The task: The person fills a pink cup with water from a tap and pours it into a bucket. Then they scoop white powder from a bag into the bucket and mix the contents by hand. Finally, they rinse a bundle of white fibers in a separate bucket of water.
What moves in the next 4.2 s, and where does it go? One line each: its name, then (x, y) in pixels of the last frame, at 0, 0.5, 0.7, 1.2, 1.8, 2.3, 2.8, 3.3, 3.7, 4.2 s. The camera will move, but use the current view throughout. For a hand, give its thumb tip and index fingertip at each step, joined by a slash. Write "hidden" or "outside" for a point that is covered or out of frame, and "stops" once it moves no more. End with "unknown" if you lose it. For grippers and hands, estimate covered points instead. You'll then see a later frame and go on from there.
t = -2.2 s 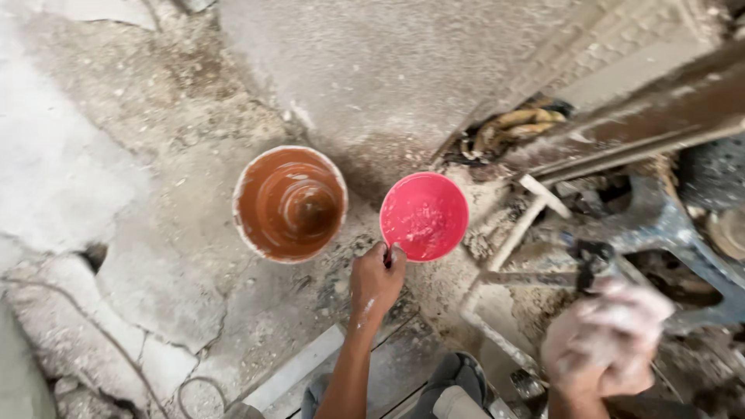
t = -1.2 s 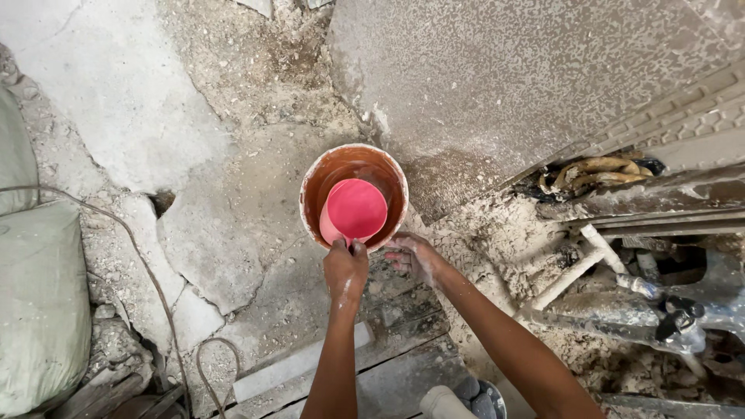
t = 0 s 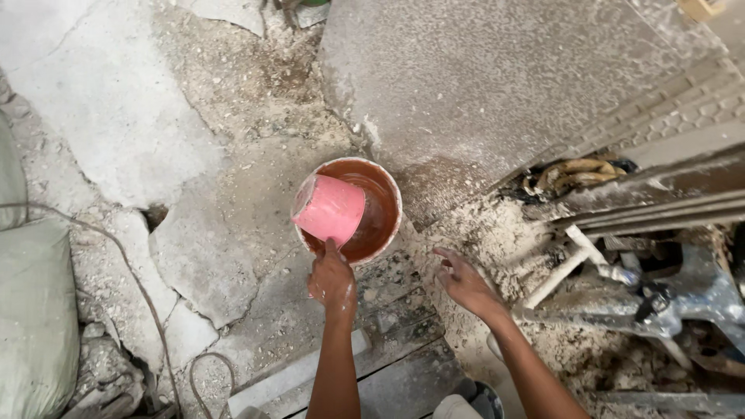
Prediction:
pink plastic cup with handle: (329, 209) (612, 205) (716, 241) (740, 236) outside outside outside outside outside outside
black tap handle: (652, 300) (652, 300) (652, 300) outside outside outside outside outside outside outside
left hand: (337, 255)/(330, 244) (586, 232)/(573, 229) (684, 261)/(662, 256) (709, 268)/(685, 264) (740, 244)/(719, 254) outside/(725, 253) (738, 242)/(720, 251) (725, 247)/(709, 259) (719, 253)/(705, 266) (728, 258)/(713, 267)
right hand: (431, 269)/(434, 250) outside outside outside outside outside outside outside outside outside

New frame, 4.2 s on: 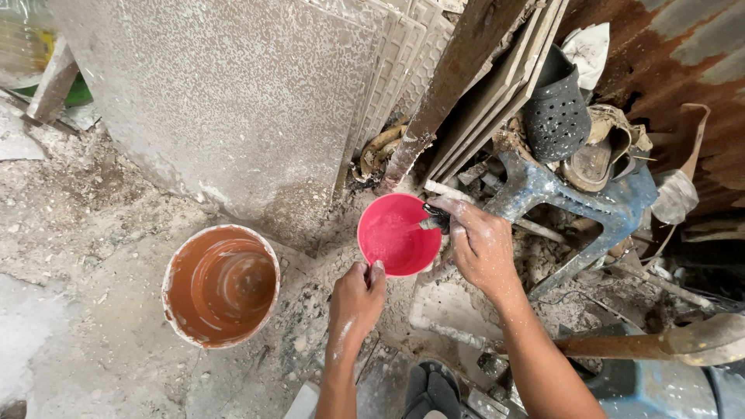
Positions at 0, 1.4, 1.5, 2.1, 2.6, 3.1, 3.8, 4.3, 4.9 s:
pink plastic cup with handle: (398, 234) (407, 241) (410, 239) (423, 228) (423, 226) stops
black tap handle: (436, 213) (449, 218) (451, 216) (460, 208) (459, 206) stops
left hand: (380, 269)/(377, 285) (388, 278)/(386, 292) (392, 275)/(390, 290) (407, 262)/(403, 277) (408, 257)/(403, 272) (406, 255)/(402, 269) (404, 250)/(402, 266) (404, 250)/(402, 268) (408, 248)/(407, 265)
right hand: (460, 222)/(436, 201) (476, 229)/(450, 206) (478, 226)/(453, 205) (489, 213)/(466, 193) (488, 210)/(463, 191) (485, 209)/(463, 190) (483, 206)/(461, 187) (482, 207)/(460, 188) (487, 205)/(466, 185)

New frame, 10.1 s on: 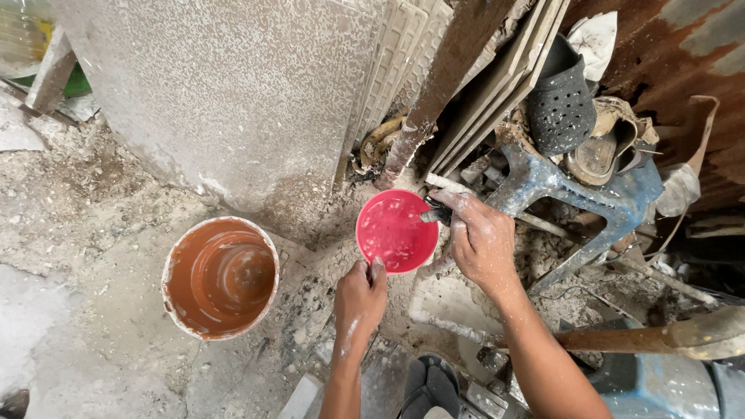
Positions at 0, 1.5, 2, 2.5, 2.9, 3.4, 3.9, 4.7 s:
right hand: (461, 216)/(436, 193) (457, 222)/(430, 197) (457, 228)/(430, 203) (456, 230)/(430, 202) (457, 228)/(432, 201) (457, 224)/(431, 200) (457, 222)/(430, 196) (464, 225)/(433, 205)

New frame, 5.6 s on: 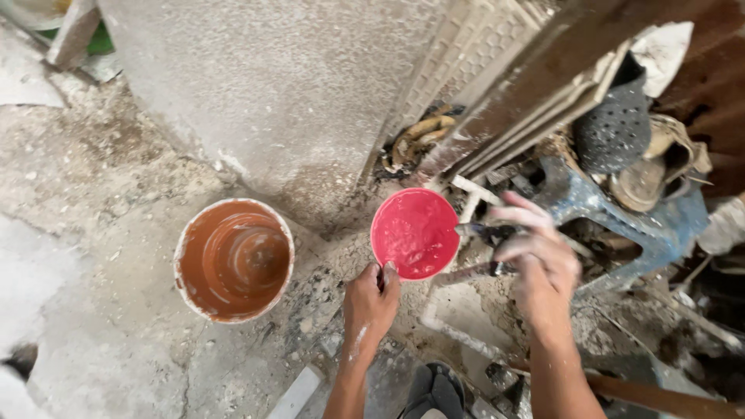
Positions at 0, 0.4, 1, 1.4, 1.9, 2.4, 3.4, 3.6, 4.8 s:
pink plastic cup with handle: (414, 234) (302, 223) (164, 305) (180, 299) (138, 300) (317, 245) (477, 238) (473, 236) (473, 257)
black tap handle: (498, 244) (498, 244) (498, 244) (498, 244) (498, 244) (498, 244) (517, 215) (513, 212) (519, 232)
left hand: (392, 266)/(389, 284) (286, 260)/(286, 280) (174, 339)/(178, 347) (199, 319)/(192, 327) (173, 334)/(163, 332) (306, 294)/(302, 301) (465, 285)/(454, 286) (461, 282)/(453, 286) (456, 301)/(449, 309)
right hand: (522, 249)/(498, 261) (377, 277)/(375, 281) (251, 298)/(247, 293) (266, 292)/(260, 284) (274, 330)/(262, 306) (495, 303)/(493, 277) (534, 220)/(530, 205) (540, 220)/(532, 204) (573, 263)/(548, 232)

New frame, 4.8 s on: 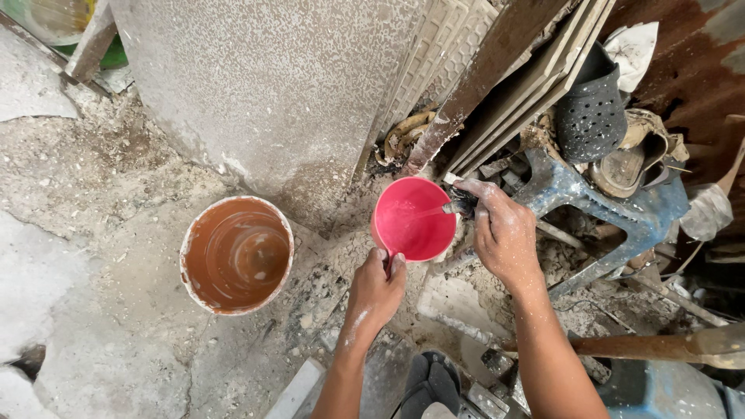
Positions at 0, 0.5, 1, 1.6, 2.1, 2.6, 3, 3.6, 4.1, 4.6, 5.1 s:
pink plastic cup with handle: (414, 219) (414, 217) (410, 213) (406, 214) (398, 215) stops
black tap handle: (463, 200) (465, 197) (465, 192) (462, 191) (459, 188) (459, 183) (458, 185) (459, 187) stops
left hand: (399, 259)/(395, 268) (396, 257)/(394, 266) (390, 249)/(390, 260) (386, 250)/(386, 261) (383, 247)/(383, 260) (381, 241)/(381, 253) (381, 244)/(382, 256) stops
right hand: (486, 210)/(461, 182) (488, 207)/(463, 179) (486, 198)/(463, 172) (483, 199)/(458, 171) (477, 199)/(454, 173) (475, 191)/(453, 166) (475, 191)/(453, 166) (476, 195)/(453, 170) (477, 197)/(456, 172) (478, 196)/(455, 175) (479, 195)/(455, 180)

